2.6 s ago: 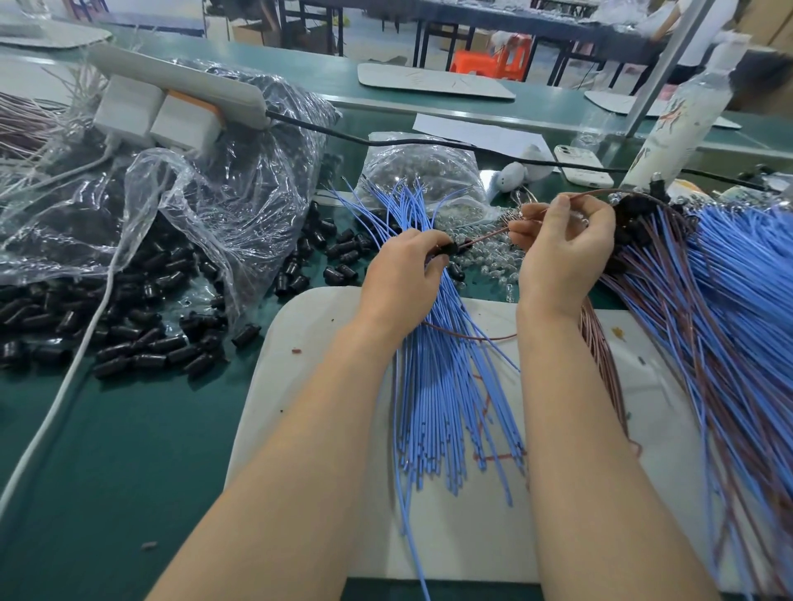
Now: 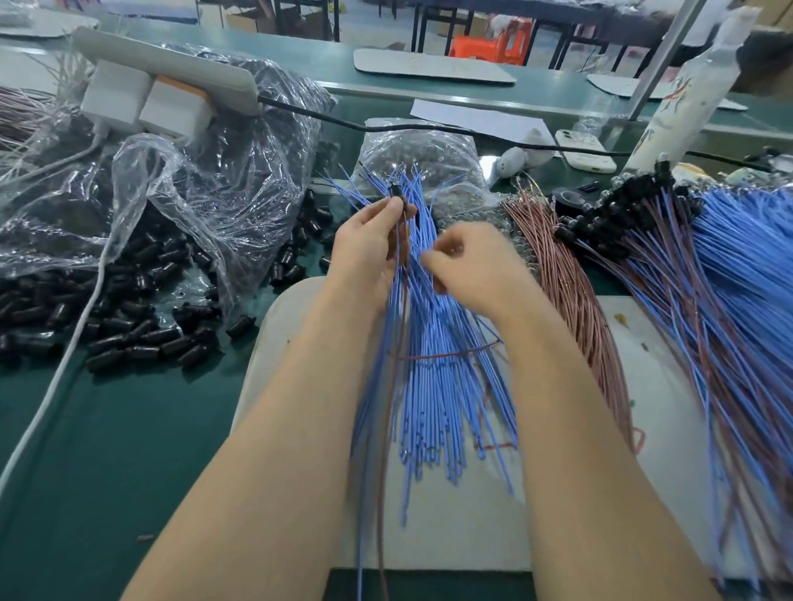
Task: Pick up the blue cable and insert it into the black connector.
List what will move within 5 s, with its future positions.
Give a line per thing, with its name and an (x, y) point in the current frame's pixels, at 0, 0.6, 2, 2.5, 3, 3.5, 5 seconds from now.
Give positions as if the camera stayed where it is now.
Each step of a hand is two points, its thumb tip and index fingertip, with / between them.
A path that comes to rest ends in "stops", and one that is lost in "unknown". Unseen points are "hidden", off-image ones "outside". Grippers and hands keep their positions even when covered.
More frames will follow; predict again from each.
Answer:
black connector: (396, 192) (393, 186) (426, 191) (429, 195) (437, 200) (437, 198) (432, 207)
left hand: (398, 209)/(406, 207) (398, 198)/(403, 197) (425, 203)/(432, 192) (425, 205)/(429, 194) (433, 213)/(438, 201) (434, 210)/(438, 198) (427, 219)/(436, 200)
right hand: (419, 250)/(418, 266) (435, 243)/(438, 288) (412, 237)/(419, 247) (408, 239)/(419, 253) (429, 227)/(426, 231) (429, 228)/(428, 234) (520, 251)/(505, 239)

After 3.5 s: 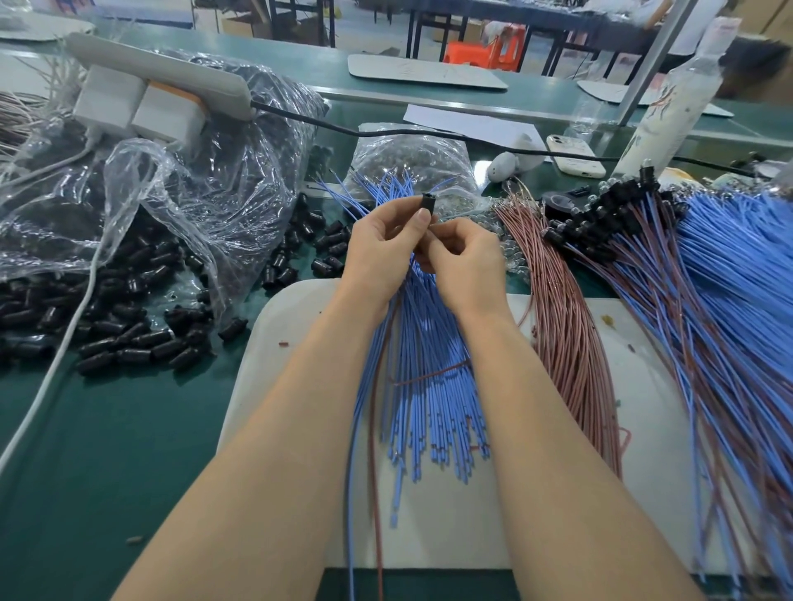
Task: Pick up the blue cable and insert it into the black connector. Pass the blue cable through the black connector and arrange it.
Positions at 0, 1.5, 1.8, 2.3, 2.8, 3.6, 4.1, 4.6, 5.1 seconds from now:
black connector: (428, 202) (423, 211) (419, 215) (420, 217) (422, 212) (424, 220) (425, 225) (451, 214) (461, 213)
brown cable: (373, 394) (381, 400) (381, 401) (381, 401) (382, 401) (377, 414) (380, 414) (388, 408) (394, 407)
blue cable: (359, 394) (363, 399) (362, 401) (364, 401) (364, 401) (361, 460) (362, 455) (361, 408) (371, 407)
left hand: (425, 214)/(428, 202) (418, 223)/(427, 204) (420, 226)/(425, 207) (419, 228)/(424, 209) (423, 226)/(430, 205) (414, 238)/(421, 250) (418, 236)/(430, 230) (443, 230)/(437, 236) (439, 230)/(446, 240)
right hand: (421, 231)/(419, 238) (510, 254)/(496, 243) (456, 266)/(451, 260) (439, 269)/(446, 261) (442, 222)/(450, 211) (418, 224)/(431, 222) (419, 230)/(430, 227) (447, 211)/(447, 211) (448, 214)/(446, 221)

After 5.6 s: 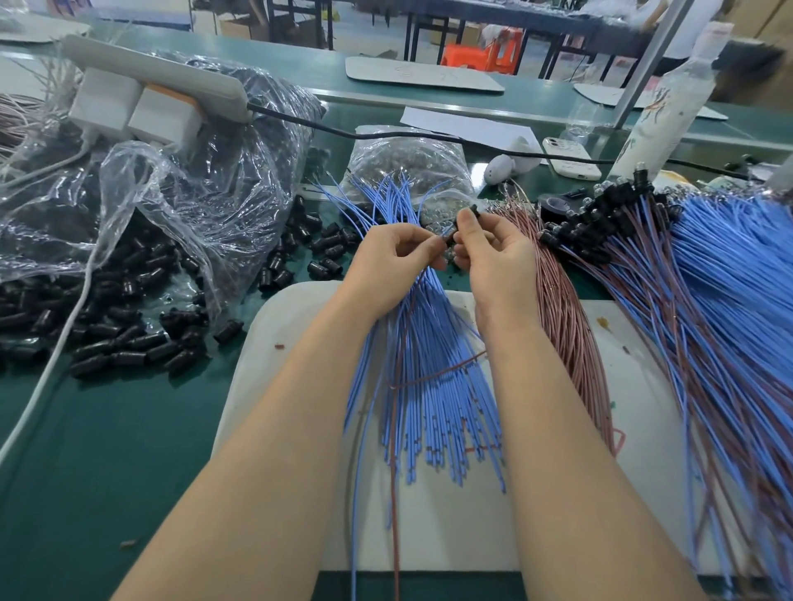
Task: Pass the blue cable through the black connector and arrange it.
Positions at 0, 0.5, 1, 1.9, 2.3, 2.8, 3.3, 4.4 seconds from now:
black connector: (468, 216) (448, 224) (456, 224) (475, 212) (461, 214) (479, 210) (454, 213) (458, 211)
blue cable: (367, 409) (364, 410) (363, 410) (363, 404) (355, 404) (347, 405) (370, 359) (350, 394)
right hand: (462, 211)/(462, 219) (459, 208)/(458, 214) (469, 210)/(467, 219) (462, 210)/(464, 215) (445, 214)/(449, 221) (463, 209)/(470, 215) (437, 217)/(442, 216) (438, 213)/(448, 220)

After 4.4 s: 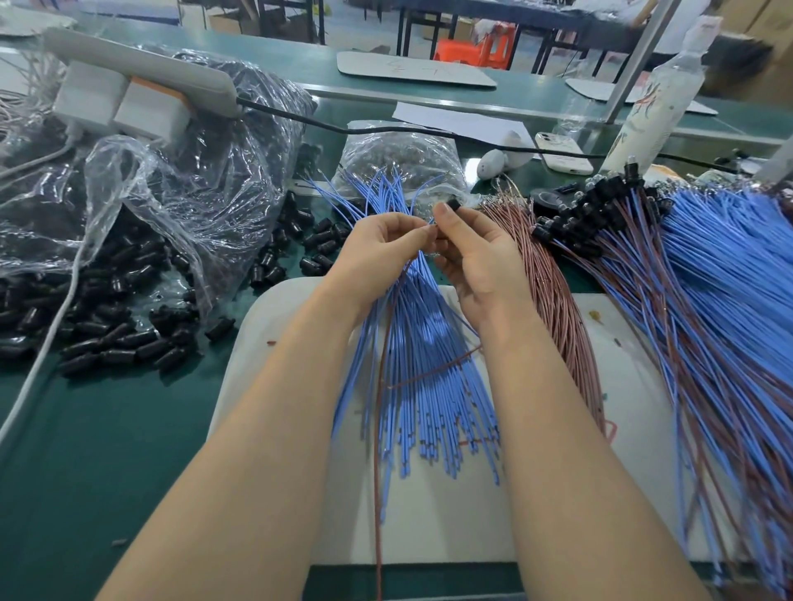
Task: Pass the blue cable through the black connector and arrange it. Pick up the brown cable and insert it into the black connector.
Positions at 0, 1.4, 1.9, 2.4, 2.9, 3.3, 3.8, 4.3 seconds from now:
black connector: (451, 206) (455, 210) (418, 217) (415, 215) (410, 218) (409, 217) (418, 222) (424, 229)
brown cable: (378, 397) (368, 400) (354, 403) (361, 403) (364, 405) stops
blue cable: (344, 390) (342, 393) (325, 565) (330, 551) (331, 548) (336, 536) (337, 542) (343, 514)
left hand: (434, 227)/(435, 236) (431, 233)/(435, 242) (415, 233)/(426, 217) (408, 227)/(414, 208) (412, 226)/(414, 217) (408, 224)/(417, 216) (415, 230)/(425, 219) (427, 232)/(429, 221)
right hand: (431, 208)/(441, 215) (440, 208)/(447, 214) (423, 211)/(416, 216) (420, 224)/(415, 208) (432, 222)/(436, 205) (435, 211)/(427, 202) (439, 215)/(427, 206) (443, 220)/(433, 213)

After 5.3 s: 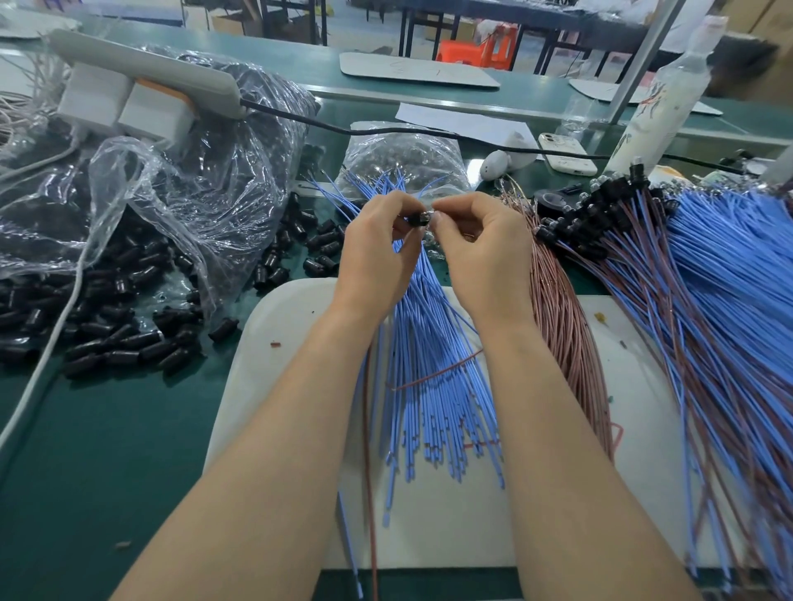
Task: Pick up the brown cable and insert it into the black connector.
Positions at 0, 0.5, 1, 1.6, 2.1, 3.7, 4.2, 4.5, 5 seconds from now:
black connector: (414, 219) (426, 225) (430, 234) (430, 244) (440, 243) (686, 101) (685, 204) hidden hidden
brown cable: (365, 409) (367, 409) (368, 415) (368, 419) (377, 416) (714, 302) hidden hidden hidden
blue cable: (342, 514) (346, 502) (345, 498) (340, 519) (332, 538) hidden hidden hidden hidden
small clear bulb: (428, 217) (441, 220) (443, 229) (443, 239) (452, 237) hidden hidden hidden hidden
left hand: (412, 230)/(424, 216) (426, 229)/(431, 214) (437, 234)/(435, 223) (439, 246)/(433, 243) (440, 251)/(439, 240) (702, 170)/(702, 178) (686, 214)/(681, 226) (436, 119)/(441, 116) (249, 153)/(251, 142)
right hand: (439, 215)/(428, 206) (450, 213)/(439, 205) (451, 226)/(443, 217) (444, 236)/(439, 228) (456, 231)/(453, 231) outside/(782, 245) (698, 235)/(706, 219) (460, 191)/(458, 186) (325, 238)/(319, 220)

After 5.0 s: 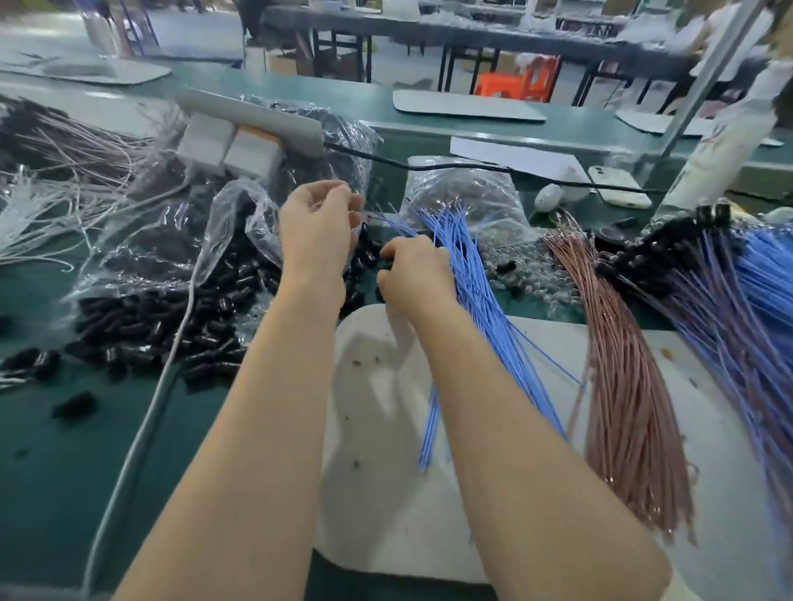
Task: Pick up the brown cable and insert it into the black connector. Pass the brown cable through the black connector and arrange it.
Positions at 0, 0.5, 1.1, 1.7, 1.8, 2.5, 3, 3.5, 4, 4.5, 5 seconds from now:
black connector: hidden hidden hidden hidden hidden (371, 256) (458, 202) (439, 245) (446, 254) (465, 269) (457, 266)
blue cable: hidden hidden hidden hidden hidden hidden hidden (510, 357) (520, 318) (557, 242) (582, 240)
left hand: (343, 194)/(346, 185) (366, 199)/(372, 188) (342, 196)/(350, 189) (342, 153)/(346, 145) (350, 151)/(356, 143) (337, 175)/(344, 166) (464, 203)/(470, 199) (436, 243)/(444, 249) (447, 247)/(446, 247) (466, 257)/(477, 267) (456, 251)/(463, 260)
right hand: (393, 266)/(387, 249) (382, 260)/(384, 252) (393, 250)/(394, 224) (391, 206)/(394, 178) (386, 206)/(400, 170) (377, 259)/(377, 243) (456, 185)/(459, 209) (481, 304)/(487, 309) (511, 257)/(502, 271) (553, 222)/(554, 209) (562, 242)/(567, 237)

